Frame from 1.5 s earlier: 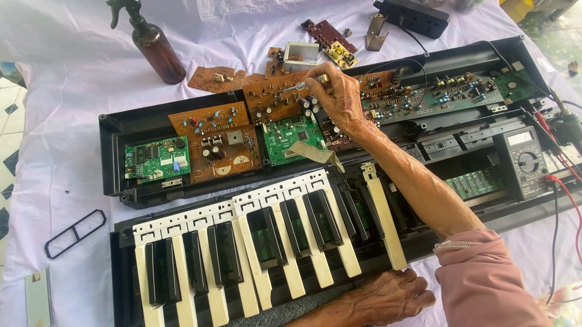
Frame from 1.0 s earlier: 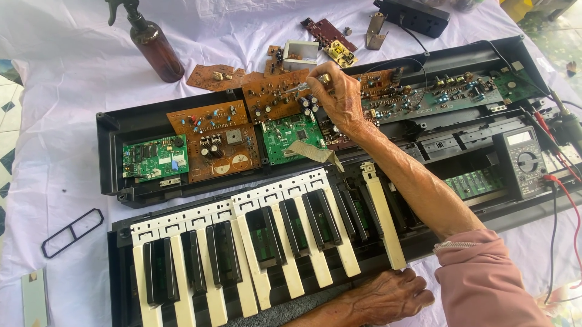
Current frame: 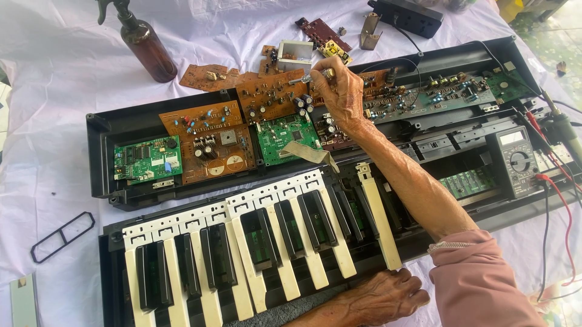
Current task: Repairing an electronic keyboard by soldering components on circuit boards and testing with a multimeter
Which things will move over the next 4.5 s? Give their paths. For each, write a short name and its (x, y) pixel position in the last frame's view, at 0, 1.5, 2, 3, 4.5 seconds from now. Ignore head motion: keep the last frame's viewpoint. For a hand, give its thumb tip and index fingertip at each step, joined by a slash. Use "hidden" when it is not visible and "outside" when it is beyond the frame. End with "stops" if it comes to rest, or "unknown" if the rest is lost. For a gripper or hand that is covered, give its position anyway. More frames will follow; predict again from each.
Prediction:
clear tester screwdriver: (311, 77) (369, 83) (380, 73) (367, 86) (377, 92)
right hand: (313, 70)/(318, 74) (378, 64)/(376, 69) (396, 60)/(391, 64) (376, 78)/(373, 79) (380, 75)/(380, 82)

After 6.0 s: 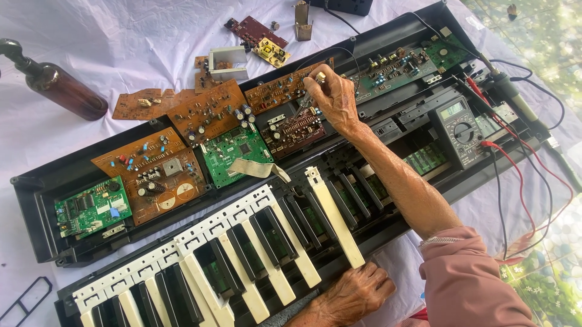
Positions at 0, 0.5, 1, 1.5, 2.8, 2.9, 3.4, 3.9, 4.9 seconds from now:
clear tester screwdriver: (308, 96) (306, 96) (306, 98) (307, 98) (331, 81) (335, 76) (341, 68) (334, 73) (337, 72)
right hand: (307, 79)/(310, 84) (304, 80)/(307, 84) (305, 80)/(308, 85) (309, 79)/(311, 84) (330, 61)/(336, 69) stops

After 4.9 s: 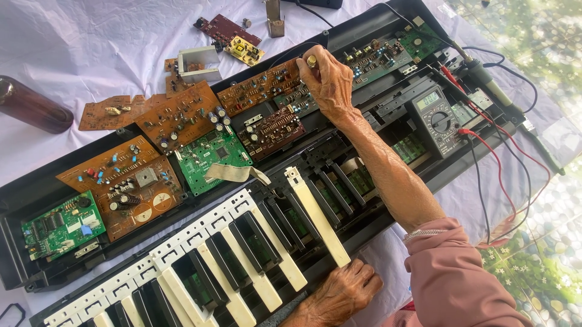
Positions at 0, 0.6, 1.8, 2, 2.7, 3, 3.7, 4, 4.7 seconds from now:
clear tester screwdriver: (310, 67) (308, 69) (309, 68) (307, 69) (307, 68) (324, 58) (326, 55) (325, 56) (375, 77)
right hand: (300, 58)/(307, 65) (298, 61)/(304, 66) (299, 60)/(304, 66) (296, 62)/(301, 68) (298, 60)/(302, 66) (314, 49)/(320, 55) (317, 48)/(323, 55) (316, 48)/(323, 55) (396, 48)/(385, 57)

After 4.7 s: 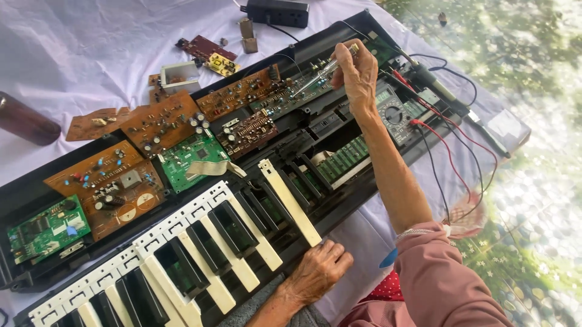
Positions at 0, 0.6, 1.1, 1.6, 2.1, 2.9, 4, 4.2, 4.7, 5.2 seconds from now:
clear tester screwdriver: (323, 73) (328, 81) (468, 167) (423, 182) (422, 177) (427, 184) stops
small paintbrush: (484, 129) (484, 129) (484, 129) (484, 129) (484, 129) (476, 124) (465, 156) (463, 163) (497, 160) (510, 150)
left hand: (335, 254)/(342, 260) (336, 255)/(340, 260) (341, 252)/(341, 259) (347, 256)/(343, 254) (346, 256)/(343, 254) (347, 258)/(342, 259) (345, 257)/(341, 261) (337, 258)/(341, 261) (340, 258)/(345, 250) (346, 250)/(356, 258)
right hand: (337, 49)/(333, 58) (323, 71)/(321, 77) (491, 163)/(485, 164) (416, 207)/(418, 194) (423, 193)/(423, 183) (491, 141)/(490, 136) (458, 167)/(458, 164) (465, 186)/(463, 186) (511, 185)/(506, 178) (543, 169)/(538, 161)

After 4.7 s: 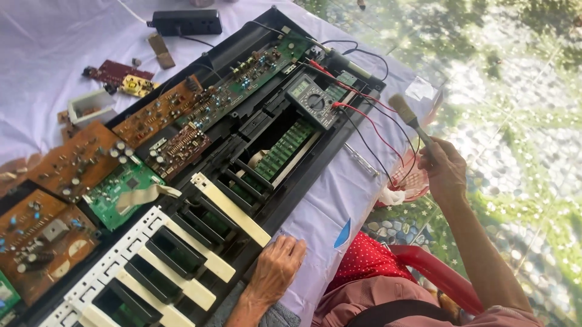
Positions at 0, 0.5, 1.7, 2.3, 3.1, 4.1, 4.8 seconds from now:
small paintbrush: (415, 124) (426, 113) (397, 97) (402, 100) (393, 90) (389, 96) (389, 96)
thin black wire: (206, 65) (206, 65) (206, 65) (206, 65) (206, 65) (203, 62) (220, 75)
left hand: (300, 251)/(303, 243) (303, 242)/(313, 248) (336, 204)/(336, 203) (337, 204)/(337, 202) (328, 204)/(333, 207) (324, 216)/(331, 215) (320, 225)/(326, 229)
right hand: (430, 144)/(426, 139) (454, 124)/(449, 117) (403, 104)/(404, 98) (402, 102)/(405, 97) (399, 102)/(406, 95) (163, 87)/(164, 88) (166, 93)/(165, 91)

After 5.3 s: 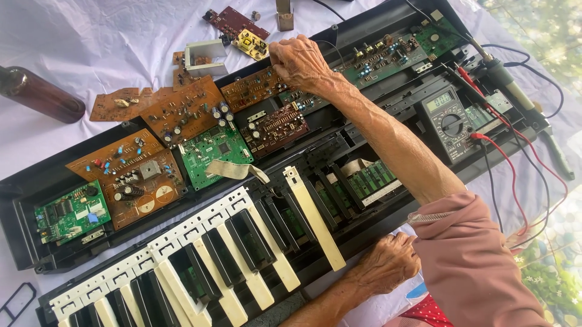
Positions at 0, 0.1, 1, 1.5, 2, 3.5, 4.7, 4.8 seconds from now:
thin black wire: (331, 45) (331, 45) outside (334, 29) (343, 23) (332, 24) (332, 38) (325, 46)
left hand: (391, 259)/(402, 269) (392, 260)/(402, 268) (403, 252)/(417, 256) (406, 253)/(418, 256) (404, 255)/(418, 255) (402, 263)/(421, 255) (395, 255)/(418, 252) (402, 250)/(418, 251)
right hand: (280, 59)/(278, 58) (279, 56)/(278, 56) (358, 20)/outside (345, 76)/(346, 80) (339, 78)/(343, 77) (330, 72)/(348, 66) (329, 72)/(330, 73) (327, 68)/(331, 71)

